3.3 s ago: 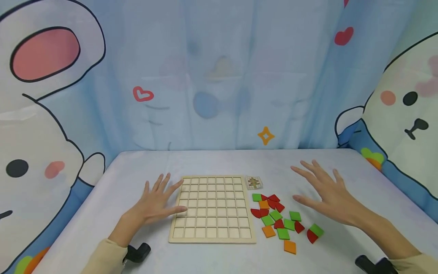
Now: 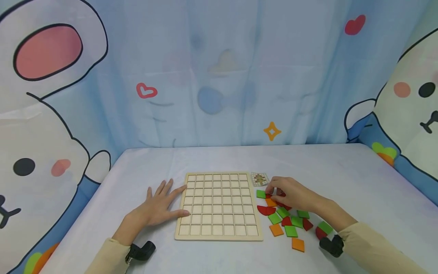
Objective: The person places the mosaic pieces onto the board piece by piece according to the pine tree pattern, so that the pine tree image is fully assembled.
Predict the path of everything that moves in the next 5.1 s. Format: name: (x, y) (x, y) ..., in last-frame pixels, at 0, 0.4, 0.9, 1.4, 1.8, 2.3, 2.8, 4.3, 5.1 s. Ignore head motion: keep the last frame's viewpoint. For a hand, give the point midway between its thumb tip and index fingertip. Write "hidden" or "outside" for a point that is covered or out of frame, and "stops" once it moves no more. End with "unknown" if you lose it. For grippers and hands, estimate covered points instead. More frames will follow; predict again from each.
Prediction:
red triangle mosaic piece: (268, 196) (268, 195) (270, 195) (271, 193) (272, 193) (272, 193) (257, 189) (217, 177) (217, 178)
right hand: (277, 196) (277, 196) (278, 197) (280, 193) (281, 192) (281, 192) (268, 189) (228, 174) (227, 176)

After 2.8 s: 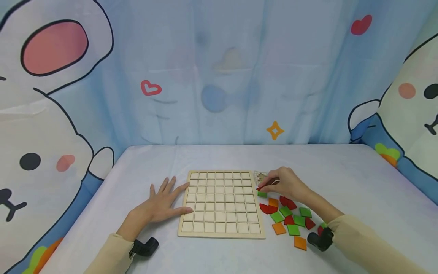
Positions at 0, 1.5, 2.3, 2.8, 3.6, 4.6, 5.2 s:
red triangle mosaic piece: (260, 188) (220, 175) stops
right hand: (270, 189) (231, 172) (229, 174) (230, 174) (252, 198) (296, 218) (295, 223)

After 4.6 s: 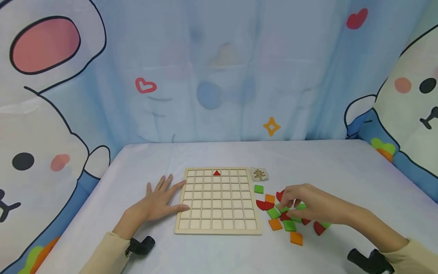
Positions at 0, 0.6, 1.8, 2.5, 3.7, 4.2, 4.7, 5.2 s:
red quarter-circle mosaic piece: (285, 217) (284, 217) (284, 215) (285, 214) (227, 180) (212, 177) (208, 179) (208, 180)
right hand: (292, 214) (291, 219) (293, 215) (294, 212) (239, 178) (223, 176) (220, 176) (220, 177)

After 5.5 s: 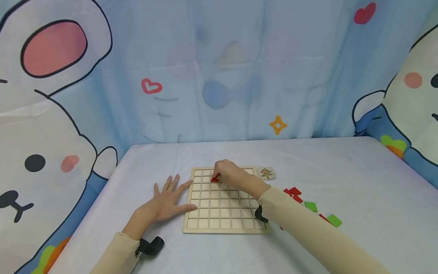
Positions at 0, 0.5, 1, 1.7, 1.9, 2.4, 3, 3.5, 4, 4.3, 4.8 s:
green square mosaic piece: (301, 227) (301, 227) (301, 227) (301, 227) (299, 226) (298, 227) (298, 227) (301, 227) (296, 217) (275, 201) (244, 183)
right hand: (227, 176) (232, 179) (272, 205) (303, 226) (303, 226) (303, 225) (303, 224) (306, 226) (303, 215) (283, 198) (253, 182)

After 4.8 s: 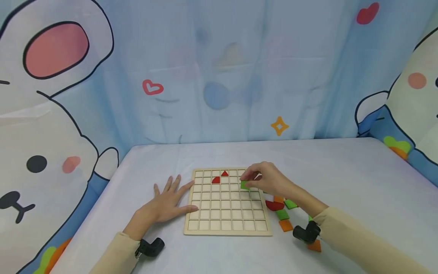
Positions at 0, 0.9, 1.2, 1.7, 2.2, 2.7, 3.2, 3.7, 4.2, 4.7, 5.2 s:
green square mosaic piece: (245, 184) (225, 179) stops
right hand: (255, 183) (235, 175) (235, 175) (235, 176) (235, 177) (240, 179) (262, 199) (296, 211) (304, 203) stops

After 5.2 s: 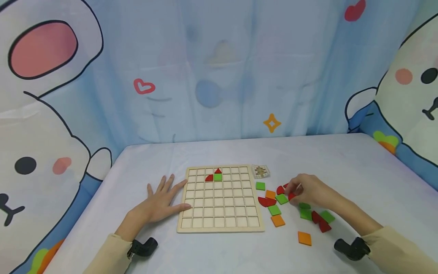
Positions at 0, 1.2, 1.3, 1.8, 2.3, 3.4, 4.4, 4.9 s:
red quarter-circle mosaic piece: (292, 196) (277, 187) (270, 184) (239, 177) (228, 177) stops
right hand: (298, 196) (284, 188) (278, 187) (249, 174) (238, 172) (237, 173) (255, 203) (274, 212)

